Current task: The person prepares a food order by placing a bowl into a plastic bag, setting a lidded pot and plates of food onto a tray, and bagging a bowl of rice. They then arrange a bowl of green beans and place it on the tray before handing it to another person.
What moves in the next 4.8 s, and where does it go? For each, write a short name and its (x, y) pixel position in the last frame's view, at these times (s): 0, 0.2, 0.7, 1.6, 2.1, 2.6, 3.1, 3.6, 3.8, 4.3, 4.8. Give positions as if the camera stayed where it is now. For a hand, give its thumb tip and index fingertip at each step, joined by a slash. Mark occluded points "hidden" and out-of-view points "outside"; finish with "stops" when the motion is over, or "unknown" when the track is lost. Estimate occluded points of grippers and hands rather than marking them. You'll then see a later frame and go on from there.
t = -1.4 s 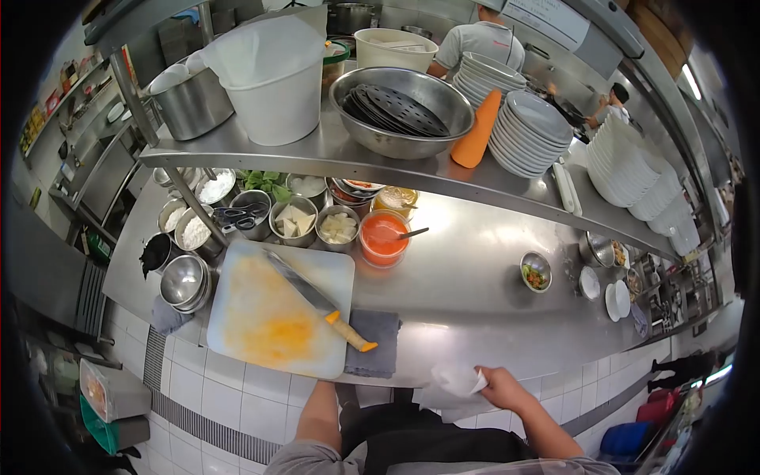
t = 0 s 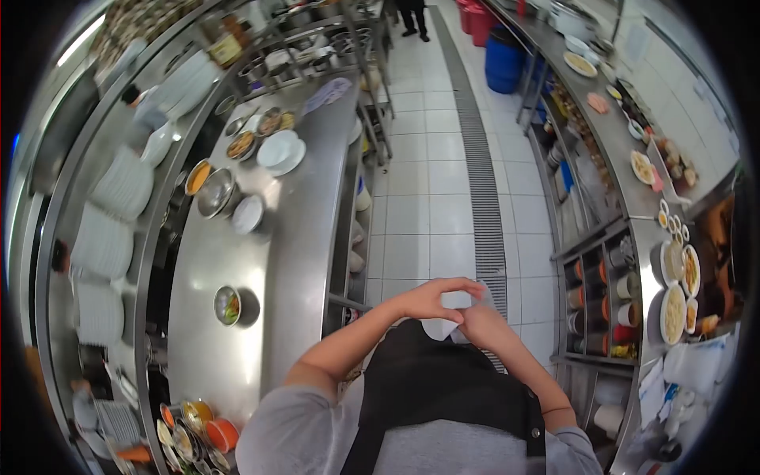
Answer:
white paper napkin: (457, 300) (491, 271) (433, 111) (323, 42) outside hidden hidden hidden hidden hidden hidden
clear plastic bag: (444, 329) (497, 308) (473, 139) (472, 88) (445, 59) (435, 69) (441, 72) (479, 51) (526, 69) (581, 123) (650, 185)
left hand: (459, 325)/(479, 284) (486, 295)/(514, 253) (422, 112)/(426, 98) (315, 47)/(312, 46) (252, 3)/outside outside/(240, 13) outside (489, 48)/(493, 43) (526, 59)/(524, 60) (603, 104)/(596, 117) (666, 181)/(657, 179)
right hand: (462, 324)/(459, 323) (495, 275)/(493, 272) (451, 99)/(455, 97) (478, 64)/(481, 67) (435, 45)/(438, 48) (427, 54)/(431, 56) (437, 54)/(440, 57) (499, 42)/(501, 47) (550, 66)/(548, 71) (596, 140)/(588, 145) (674, 196)/(671, 200)

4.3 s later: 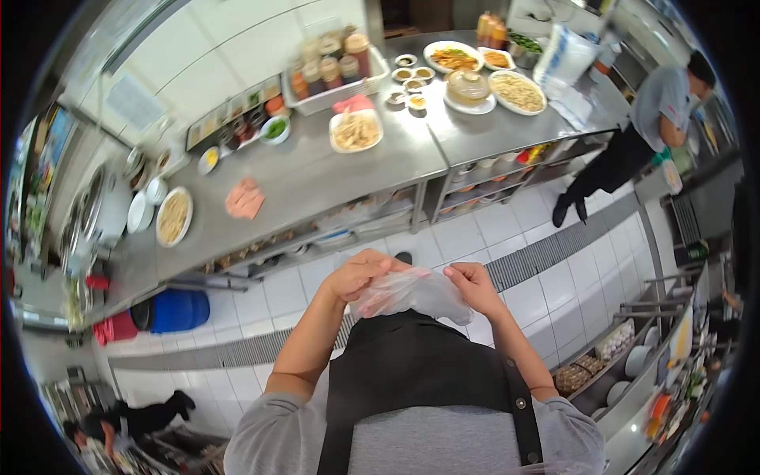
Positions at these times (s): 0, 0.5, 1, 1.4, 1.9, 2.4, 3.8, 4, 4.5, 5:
clear plastic bag: (412, 294) (474, 142) (576, 73) (575, 67) (567, 60) (553, 70) (561, 60) stops
left hand: (385, 255)/(410, 269) (445, 110)/(441, 125) (556, 40)/(555, 41) (555, 26)/(552, 27) (549, 50)/(548, 51) (536, 65)/(530, 66) outside outside outside (547, 3)/outside
right hand: (447, 268)/(459, 285) (499, 112)/(503, 119) (607, 64)/(605, 66) (590, 48)/(589, 49) (577, 67)/(574, 65) (563, 76)/(562, 76) (564, 80)/(562, 84) (515, 87)/(514, 79) (394, 113)/(384, 111) (381, 111)/(371, 109)

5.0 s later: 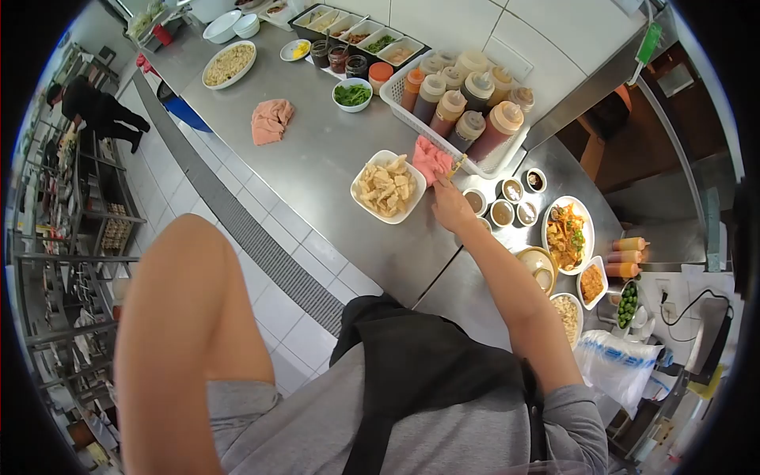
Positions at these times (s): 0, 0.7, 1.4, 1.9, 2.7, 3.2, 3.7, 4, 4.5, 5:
clear plastic bag: hidden hidden hidden hidden (580, 397) (631, 425) (624, 441) (622, 437) (627, 440) (628, 439)
peach-pink cloth: (272, 121) (277, 112) (380, 258) (444, 278) stops
right hand: (438, 201)/(436, 186) (459, 321)/(455, 314) (433, 303)/(430, 284) (456, 300)/(458, 293) (589, 390)/(590, 392) (647, 412)/(647, 415) (638, 447)/(649, 438) (635, 432)/(635, 430) (629, 434)/(633, 432) (614, 447)/(623, 441)

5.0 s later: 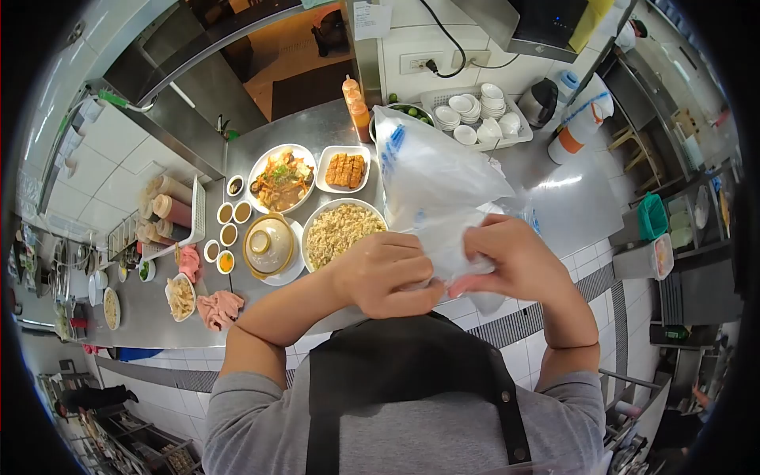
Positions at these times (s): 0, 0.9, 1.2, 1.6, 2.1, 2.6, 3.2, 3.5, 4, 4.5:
clear plastic bag: (457, 255) (426, 203) (444, 180) (440, 182) (452, 178) (457, 168) stops
left hand: (434, 297)/(431, 289) (394, 128)/(396, 132) (398, 179)/(397, 180) (399, 182)/(393, 187) (404, 186)/(400, 195) (399, 192)/(395, 186) (328, 318)/(290, 300) unknown
right hand: (465, 288)/(482, 260) (493, 157)/(492, 167) (466, 208)/(472, 194) (459, 201)/(457, 193) (466, 195)/(463, 189) (456, 265)/(459, 254) (455, 260)/(457, 252) (456, 258)/(457, 251) (461, 251)/(464, 249) (451, 238)/(457, 238)

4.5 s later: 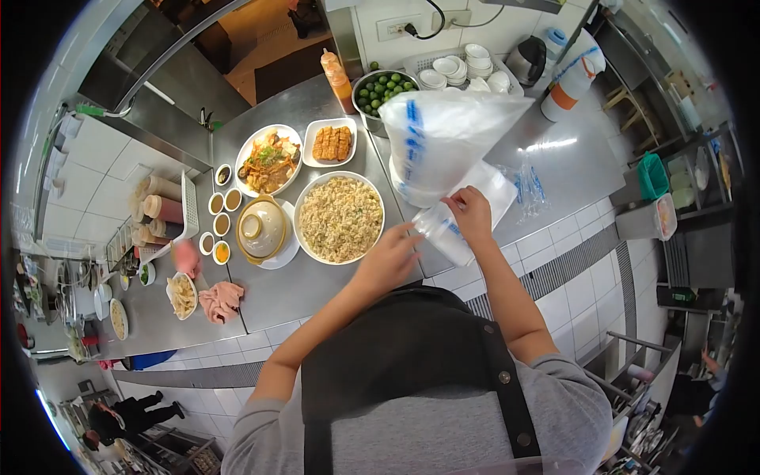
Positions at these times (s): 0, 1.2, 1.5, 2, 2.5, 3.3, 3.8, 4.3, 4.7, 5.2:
clear plastic bag: (457, 217) (411, 185) (426, 171) (473, 209) (481, 236) (450, 153) (453, 158) (449, 136) (436, 145) (258, 206)
left hand: (416, 258)/(421, 239) (401, 164)/(374, 145) (408, 178)/(389, 151) (436, 218)/(458, 207) (467, 237)/(478, 227) (397, 97)/(398, 93) (392, 95)/(388, 97) (396, 147)/(394, 148) (370, 148)/(369, 149) (138, 329)/(143, 324)
right hand: (447, 200)/(453, 200) (461, 190)/(471, 190) (459, 164)/(462, 151) (477, 199)/(490, 195) (488, 248)/(495, 218) (501, 92)/(503, 94) (488, 103)/(480, 106) (464, 150)/(461, 144) (471, 152)/(477, 139) (271, 220)/(300, 196)

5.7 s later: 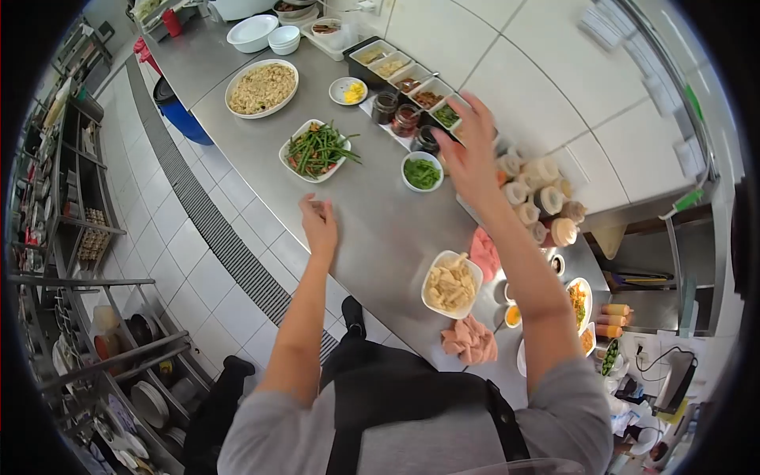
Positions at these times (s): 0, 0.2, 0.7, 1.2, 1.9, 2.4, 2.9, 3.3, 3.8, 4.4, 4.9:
small metal tongs: hidden hidden hidden (390, 96) (365, 172) (368, 173) (362, 173) (366, 168) (364, 169) (348, 159) (328, 182)
green beans in a white square bowl: (316, 150) (316, 150) (316, 150) (316, 150) (337, 177) (340, 185) stops
left hand: (329, 203)/(317, 198) (325, 200)/(311, 195) (336, 199)/(319, 195) (312, 178)/(299, 180) (338, 209)/(322, 204) (336, 217)/(322, 209) (338, 219)/(317, 210) (344, 219)/(318, 208) (345, 221)/(319, 209) stops
right hand: (439, 134)/(451, 101) (369, 60)/(373, 40) (387, 51)/(389, 51) (404, 114)/(402, 108) (387, 178)/(388, 171) (390, 171)/(392, 170) (384, 176)/(383, 173) (381, 158)/(381, 154) (383, 162)/(384, 157) (374, 157)/(372, 155) (346, 197)/(344, 194)

